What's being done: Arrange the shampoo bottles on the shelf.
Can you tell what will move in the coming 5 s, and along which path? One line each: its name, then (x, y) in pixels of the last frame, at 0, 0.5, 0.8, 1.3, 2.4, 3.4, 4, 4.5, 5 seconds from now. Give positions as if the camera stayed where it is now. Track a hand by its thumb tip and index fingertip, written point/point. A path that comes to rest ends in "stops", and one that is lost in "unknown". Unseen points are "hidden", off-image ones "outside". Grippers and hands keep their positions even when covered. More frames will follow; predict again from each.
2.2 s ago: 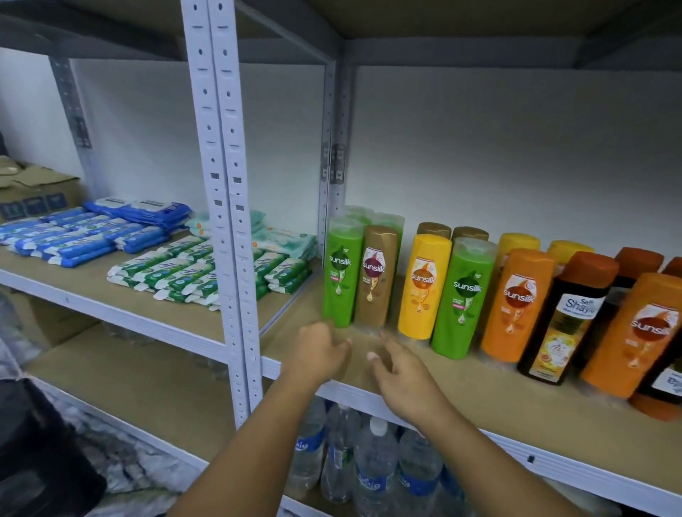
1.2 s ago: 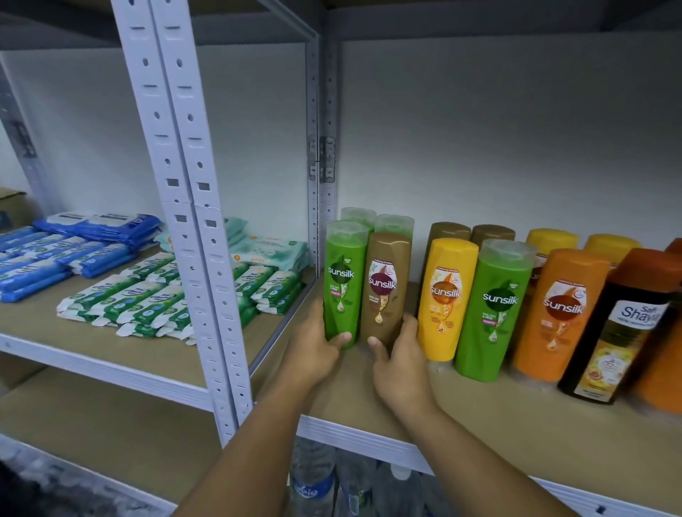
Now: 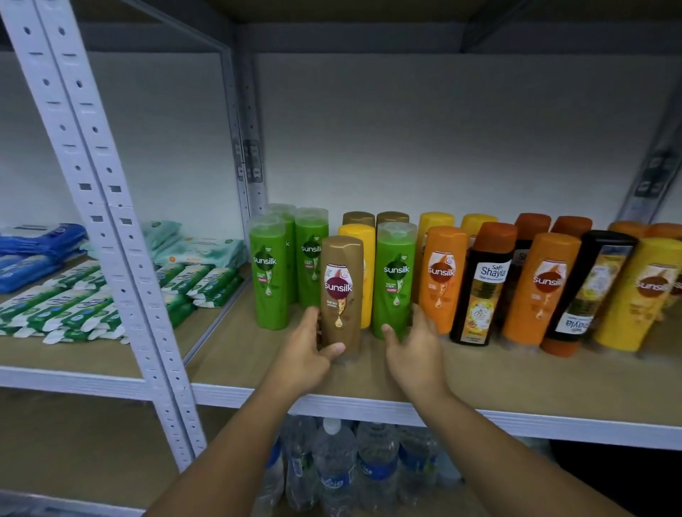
gold-brown Sunsilk bottle: (341, 296) (340, 293) (344, 294) (395, 290) (400, 284) stops
green Sunsilk bottle: (393, 280) (392, 279) (398, 288) (437, 302) (387, 307) (304, 276) stops
left hand: (341, 345)/(334, 321) (340, 342)/(331, 318) (345, 345)/(338, 319) (401, 340)/(382, 326) (349, 368)/(339, 354) (274, 330)/(247, 290) (274, 329)/(254, 287) (278, 338)/(260, 295) (321, 371)/(308, 359)
right hand: (386, 326)/(408, 304) (379, 321)/(401, 302) (385, 333)/(404, 313) (422, 349)/(439, 320) (378, 368)/(383, 337) (302, 325)/(312, 313) (304, 322)/(315, 301) (304, 332)/(319, 306) (339, 376)/(338, 351)

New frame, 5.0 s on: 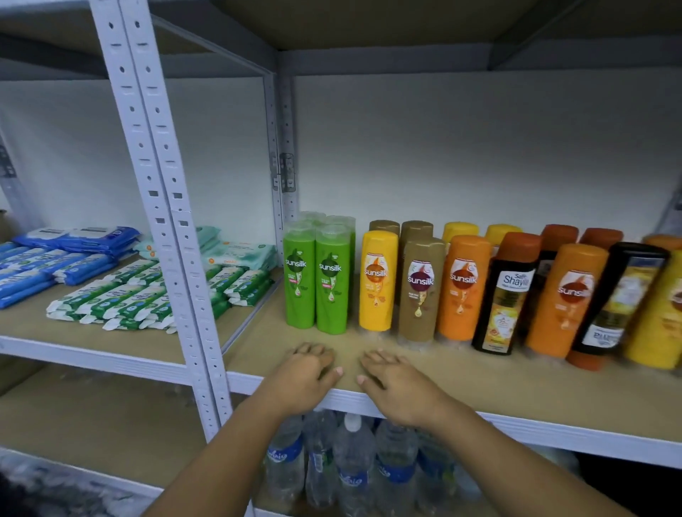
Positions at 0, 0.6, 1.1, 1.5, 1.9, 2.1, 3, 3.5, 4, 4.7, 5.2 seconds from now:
gold-brown Sunsilk bottle: (420, 292) (420, 292) (420, 292) (421, 286) (414, 287) (404, 284) (381, 279) stops
yellow Sunsilk bottle: (377, 281) (377, 281) (378, 278) (377, 279) (374, 284) (366, 291) (348, 289) (364, 295) (468, 315) (537, 312) (543, 308)
left hand: (345, 367)/(332, 357) (382, 340)/(364, 312) (394, 318)/(361, 291) (392, 318)/(360, 280) (390, 326)/(356, 287) (381, 333)/(345, 291) (363, 334)/(328, 291) (382, 344)/(351, 300) (457, 363)/(458, 329) (522, 359)/(513, 331) (512, 363)/(508, 333)
right hand: (361, 373)/(361, 351) (421, 360)/(430, 336) (414, 340)/(435, 308) (412, 333)/(429, 302) (407, 332)/(424, 303) (398, 328)/(416, 301) (378, 321)/(395, 297) (397, 352)/(399, 320) (468, 373)/(466, 341) (525, 368)/(532, 344) (532, 365)/(541, 343)

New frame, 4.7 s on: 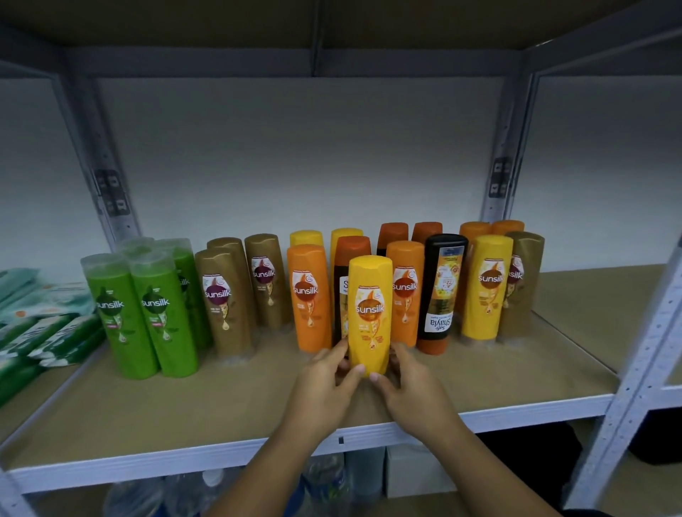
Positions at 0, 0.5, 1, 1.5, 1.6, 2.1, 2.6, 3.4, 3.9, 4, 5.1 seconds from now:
gold-brown Sunsilk bottle: (521, 285) (521, 285) (521, 285) (521, 285) (521, 285) (521, 285) (526, 285) (474, 325) (375, 338) (351, 338) (237, 303)
left hand: (364, 363)/(357, 335) (356, 370)/(354, 339) (384, 398)/(382, 390) (441, 398)/(431, 400) (452, 397)/(442, 394) (462, 390)/(454, 366) (461, 391)/(455, 366) (428, 409)/(418, 394) (343, 416)/(345, 388) (325, 417)/(327, 391) (239, 385)/(241, 379)
right hand: (368, 372)/(375, 345) (377, 365)/(386, 341) (414, 392)/(427, 397) (467, 379)/(487, 394) (480, 374)/(500, 389) (509, 332)/(536, 309) (512, 330)/(527, 311) (467, 383)/(465, 355) (377, 393)/(374, 359) (355, 392)/(355, 361) (269, 348)/(276, 323)

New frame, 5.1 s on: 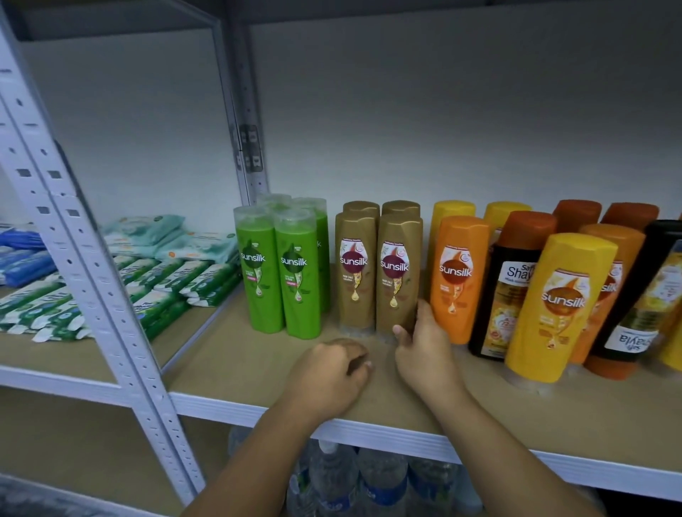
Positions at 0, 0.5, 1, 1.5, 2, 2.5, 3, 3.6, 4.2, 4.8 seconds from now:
gold-brown Sunsilk bottle: (397, 276) (401, 274) (423, 284) stops
orange Sunsilk bottle: (459, 279) (459, 279) (459, 279) (459, 279) (459, 279) (455, 284) (440, 294) (371, 308) (327, 307) (326, 300)
black Safi Shayla bottle with orange cap: (509, 286) (509, 286) (509, 286) (509, 286) (509, 286) (526, 290) (510, 297) (430, 321) (375, 318) (376, 311)
left hand: (370, 363)/(366, 355) (371, 366)/(366, 360) (422, 393)/(412, 386) (476, 414)/(470, 400) (485, 347)/(476, 318) (492, 248)/(486, 195) (478, 254)/(463, 215) (396, 261)/(392, 227) (341, 256)/(336, 209) (332, 380)/(310, 351)
right hand: (399, 328)/(407, 302) (400, 336)/(416, 302) (453, 405)/(447, 383) (515, 429)/(509, 417) (551, 346)/(537, 313) (526, 230)/(520, 197) (490, 235)/(485, 215) (411, 248)/(408, 221) (357, 265)/(379, 213) (383, 394)/(391, 356)

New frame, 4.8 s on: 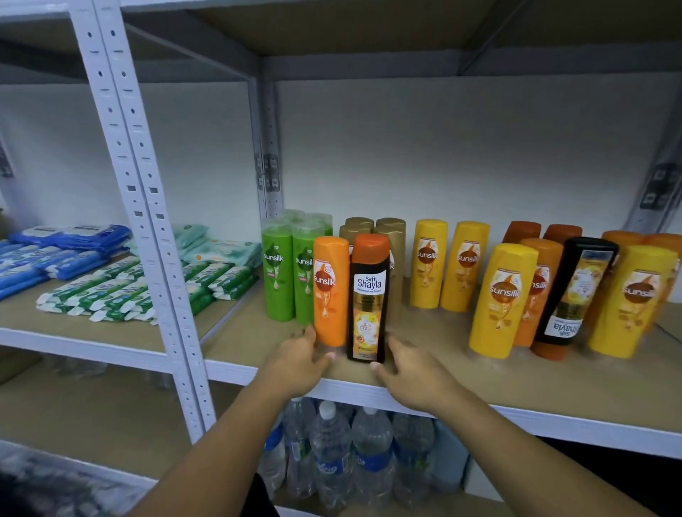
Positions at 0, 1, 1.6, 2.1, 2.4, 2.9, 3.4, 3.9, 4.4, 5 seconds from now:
yellow Sunsilk bottle: (502, 302) (502, 302) (492, 294) (442, 279) (435, 276) stops
left hand: (333, 352)/(316, 333) (459, 386)/(448, 367) (493, 348)/(475, 315) (446, 323)/(430, 304) (440, 318)/(425, 303) (443, 338)/(425, 305) (472, 384)/(453, 383) (543, 390)/(527, 389) (554, 384)/(525, 379) (529, 373)/(506, 375)
right hand: (372, 361)/(379, 337) (485, 375)/(490, 359) (494, 340)/(496, 329) (458, 341)/(454, 302) (453, 341)/(451, 301) (451, 351)/(452, 338) (501, 397)/(507, 383) (577, 390)/(594, 394) (601, 347)/(630, 334) (595, 359)/(631, 342)

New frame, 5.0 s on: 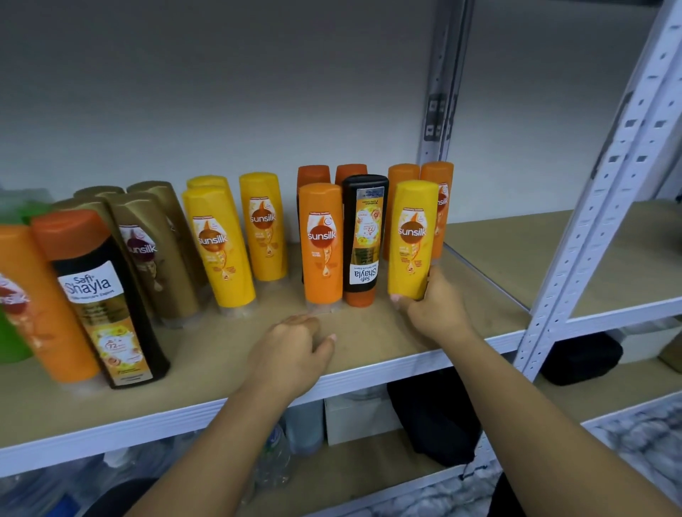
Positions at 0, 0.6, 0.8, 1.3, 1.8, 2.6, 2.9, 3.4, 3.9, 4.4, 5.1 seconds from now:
yellow Sunsilk bottle: (412, 239) (334, 277) (285, 278) (269, 267) (268, 252) (265, 244) stops
orange Sunsilk bottle: (322, 244) (322, 244) (322, 244) (322, 244) (322, 244) (322, 244) (322, 244) (322, 244) (322, 244) (320, 243) (343, 269)
left hand: (331, 332)/(314, 339) (283, 358)/(266, 362) (257, 365)/(239, 372) (245, 357)/(228, 365) (248, 340)/(226, 352) (249, 342)/(238, 350) (270, 348)/(261, 357) (304, 362)/(294, 361) (322, 320)/(303, 285) (340, 294)/(315, 269) (334, 323)/(339, 295)
right hand: (392, 296)/(419, 271) (311, 350)/(337, 319) (267, 352)/(296, 319) (256, 332)/(284, 305) (256, 309)/(279, 278) (259, 314)/(283, 270) (278, 345)/(290, 348) (323, 357)/(342, 365) (341, 336)/(360, 344) (340, 334)/(350, 335) (348, 326)/(354, 295)

